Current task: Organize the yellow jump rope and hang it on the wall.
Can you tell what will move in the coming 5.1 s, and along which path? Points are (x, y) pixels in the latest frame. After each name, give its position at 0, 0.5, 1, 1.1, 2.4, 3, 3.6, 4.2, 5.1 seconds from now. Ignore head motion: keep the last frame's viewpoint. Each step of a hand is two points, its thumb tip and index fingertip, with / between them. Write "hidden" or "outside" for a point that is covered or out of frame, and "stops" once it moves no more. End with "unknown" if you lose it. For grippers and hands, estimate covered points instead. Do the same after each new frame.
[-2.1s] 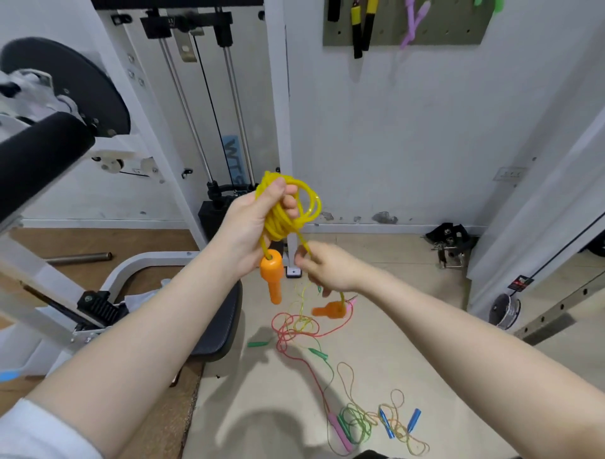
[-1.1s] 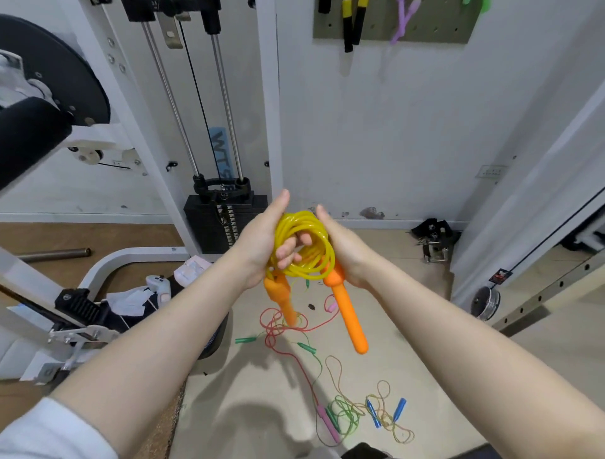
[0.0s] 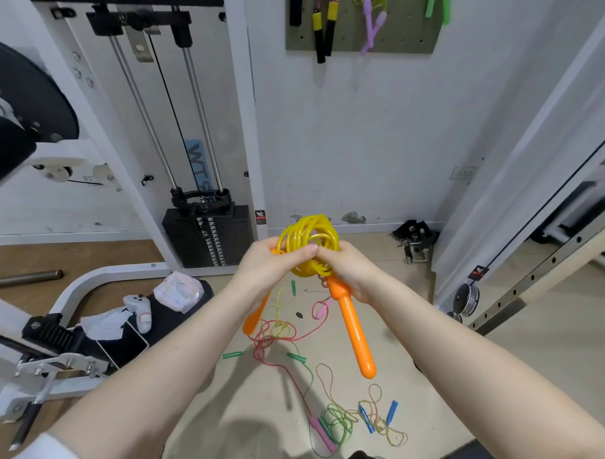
yellow jump rope with orange handles: (308, 248) (343, 227) (452, 197) (462, 193) (432, 30) outside outside stops
left hand: (317, 245)/(310, 250) (338, 225)/(334, 221) (447, 192)/(445, 184) (462, 191)/(454, 180) (434, 17)/(429, 12) outside outside outside outside
right hand: (308, 251)/(309, 258) (357, 235)/(346, 226) (463, 173)/(461, 153) (467, 169)/(475, 134) (443, 11)/(436, 15) outside outside outside outside

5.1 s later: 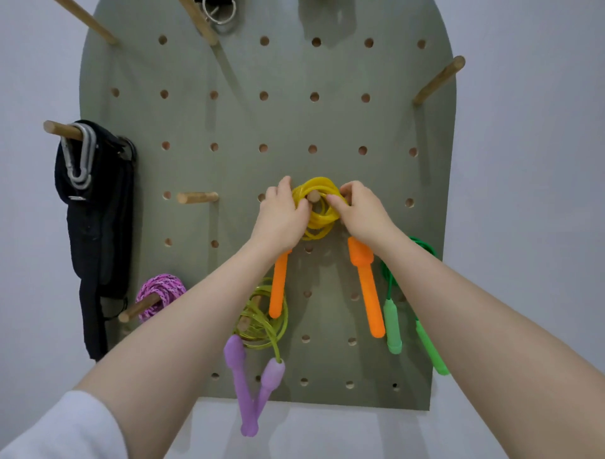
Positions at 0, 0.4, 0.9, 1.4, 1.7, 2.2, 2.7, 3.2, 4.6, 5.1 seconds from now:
yellow jump rope with orange handles: (317, 213) (311, 210) (292, 337) outside outside outside outside outside (313, 232) (308, 220)
left hand: (303, 198)/(290, 180) (309, 208)/(315, 205) (282, 279)/(286, 303) (195, 444)/outside outside outside outside outside (307, 193)/(308, 174) (292, 191)/(302, 171)
right hand: (326, 193)/(338, 190) (321, 192)/(322, 192) (309, 340)/(326, 365) (259, 436)/(265, 451) (173, 453)/(195, 411) outside/(198, 428) outside outside (319, 188)/(308, 185) (315, 178)/(315, 161)

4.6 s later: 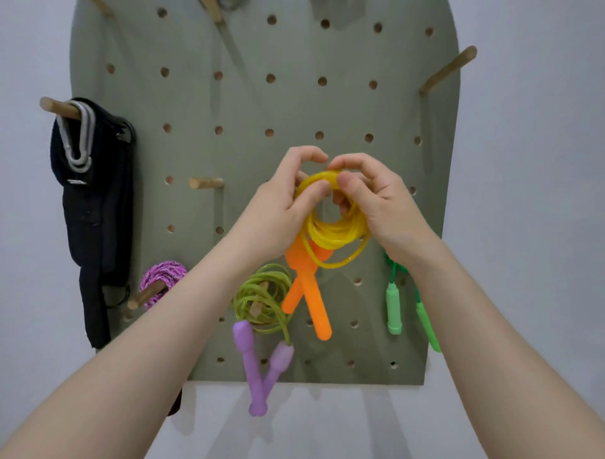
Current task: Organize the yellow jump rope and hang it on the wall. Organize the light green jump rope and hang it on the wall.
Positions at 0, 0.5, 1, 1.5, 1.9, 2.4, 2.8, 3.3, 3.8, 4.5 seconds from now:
yellow jump rope with orange handles: (332, 218) (314, 207) (328, 201) stops
left hand: (327, 179)/(329, 160) (299, 177)/(307, 157) (322, 215)/(295, 169) outside/(153, 446) unknown
right hand: (338, 174)/(327, 171) (323, 164)/(321, 148) (341, 221)/(369, 189) outside unknown

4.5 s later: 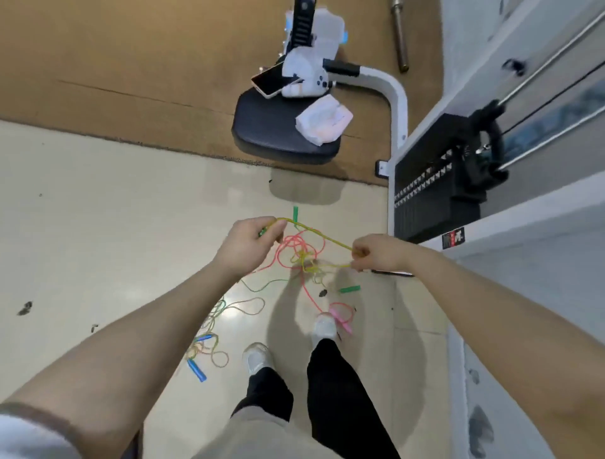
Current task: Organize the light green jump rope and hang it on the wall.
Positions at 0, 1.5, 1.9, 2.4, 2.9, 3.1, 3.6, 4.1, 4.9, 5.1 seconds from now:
light green jump rope with green handles: (314, 248) outside (602, 357) (560, 353) (570, 336) (582, 338) outside outside outside outside
left hand: (283, 221)/(280, 244) outside outside outside outside outside unknown
right hand: (351, 265)/(363, 264) outside outside outside outside outside outside outside outside outside

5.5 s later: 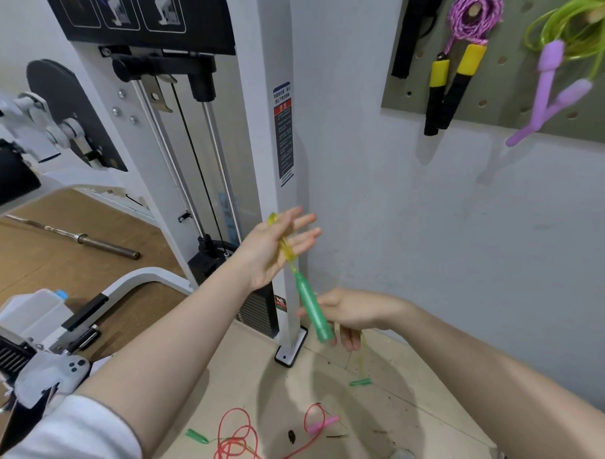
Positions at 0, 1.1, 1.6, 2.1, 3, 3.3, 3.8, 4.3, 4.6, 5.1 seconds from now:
light green jump rope with green handles: (288, 254) (313, 261) (294, 268) (310, 239) (300, 237) (321, 267) (297, 249) (304, 231) (297, 268) (338, 255)
left hand: (293, 213)/(310, 211) (317, 211)/(363, 278) (311, 227)/(325, 259) (324, 200)/(338, 209) (321, 226)/(327, 227) (319, 212)/(348, 298) (316, 233)/(325, 256) (333, 210)/(348, 224) (317, 229)/(320, 278) (341, 197)/(344, 273)
right hand: (308, 310)/(304, 325) (329, 210)/(337, 219) (311, 289)/(307, 292) (325, 286)/(316, 295) (334, 328)/(316, 310) (363, 186)/(364, 199) (318, 281)/(315, 291) (314, 281)/(324, 303) (310, 286)/(314, 294) (353, 212)/(321, 235)

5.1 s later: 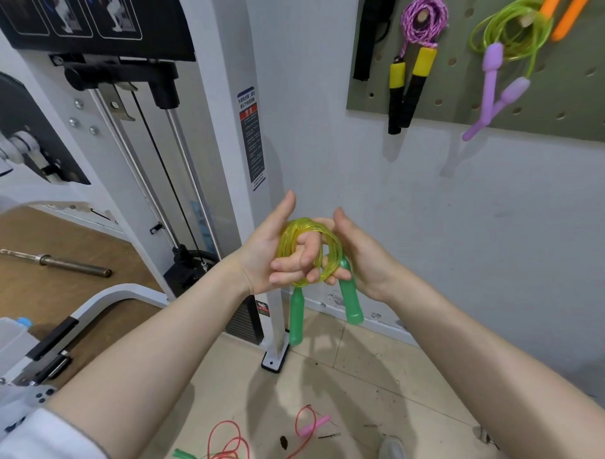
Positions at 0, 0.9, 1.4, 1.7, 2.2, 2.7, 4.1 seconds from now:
light green jump rope with green handles: (308, 252) (443, 211) (453, 198) (476, 200) (475, 187) (508, 170) outside
left hand: (306, 196)/(314, 269) (439, 187)/(444, 207) (453, 179)/(456, 190) (473, 185)/(472, 197) (475, 172)/(473, 186) (511, 158)/(509, 170) outside
right hand: (320, 209)/(291, 234) (446, 191)/(438, 206) (496, 185)/(489, 187) (482, 142)/(485, 138) (475, 183)/(476, 149) (503, 173)/(490, 174) outside

